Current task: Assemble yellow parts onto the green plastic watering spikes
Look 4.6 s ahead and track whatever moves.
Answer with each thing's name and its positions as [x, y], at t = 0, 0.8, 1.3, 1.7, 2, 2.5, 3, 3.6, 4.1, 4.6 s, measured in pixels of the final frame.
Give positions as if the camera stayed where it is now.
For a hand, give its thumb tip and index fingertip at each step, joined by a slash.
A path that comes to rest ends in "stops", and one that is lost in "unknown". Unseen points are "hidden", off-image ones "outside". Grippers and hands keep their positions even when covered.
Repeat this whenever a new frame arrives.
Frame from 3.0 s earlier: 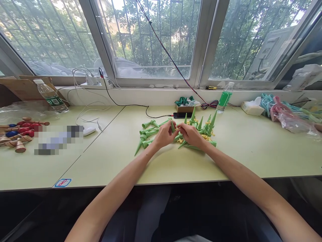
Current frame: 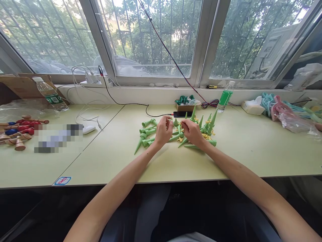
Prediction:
left hand: [172, 122]/[172, 121] [175, 121]/[175, 127] [175, 122]/[175, 124] [175, 123]/[176, 123] [175, 124]/[176, 121] [175, 124]/[178, 122] [179, 133]/[180, 121] stops

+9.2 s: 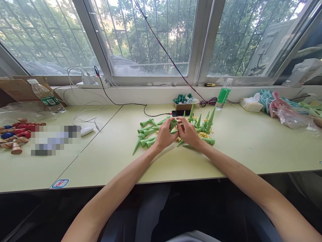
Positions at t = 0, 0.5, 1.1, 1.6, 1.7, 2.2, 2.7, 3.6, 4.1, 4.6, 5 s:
left hand: [177, 130]/[176, 120] [177, 128]/[175, 118] [178, 126]/[176, 116] [171, 120]/[173, 125] [170, 119]/[172, 126] [174, 120]/[174, 125] [174, 124]/[175, 123] [177, 125]/[174, 120] [178, 125]/[175, 120] stops
right hand: [178, 125]/[175, 120] [176, 125]/[178, 129] [180, 121]/[178, 125] [178, 123]/[175, 126] [177, 124]/[175, 126] [176, 125]/[176, 129] [176, 125]/[176, 126] [177, 124]/[178, 126] stops

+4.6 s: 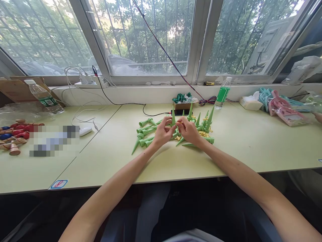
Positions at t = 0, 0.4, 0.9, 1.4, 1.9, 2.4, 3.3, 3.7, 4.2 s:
left hand: [177, 126]/[174, 120] [178, 127]/[174, 121] [178, 127]/[174, 121] [178, 128]/[174, 122] [174, 121]/[174, 123] stops

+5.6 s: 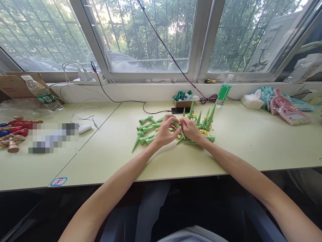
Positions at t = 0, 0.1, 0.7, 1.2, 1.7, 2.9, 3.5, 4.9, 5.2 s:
green plastic watering spike: [180, 128] [180, 128] [179, 124] [177, 124] [177, 123] stops
left hand: [182, 129]/[180, 125] [182, 130]/[181, 125] [175, 116]/[175, 124] [171, 114]/[177, 125] [173, 116]/[178, 127] [182, 127]/[175, 118] [182, 128]/[176, 118] [178, 125]/[180, 120] [175, 118]/[176, 119]

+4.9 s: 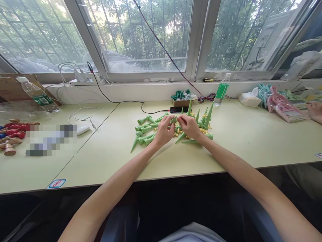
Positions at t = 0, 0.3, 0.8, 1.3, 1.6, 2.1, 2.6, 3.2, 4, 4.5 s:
left hand: [176, 125]/[178, 119] [173, 117]/[174, 119] [176, 117]/[174, 123] [179, 122]/[174, 119] [178, 124]/[176, 123] [177, 124]/[176, 119] [172, 115]/[177, 130] [180, 122]/[178, 125] [177, 124]/[178, 115] [178, 122]/[175, 116]

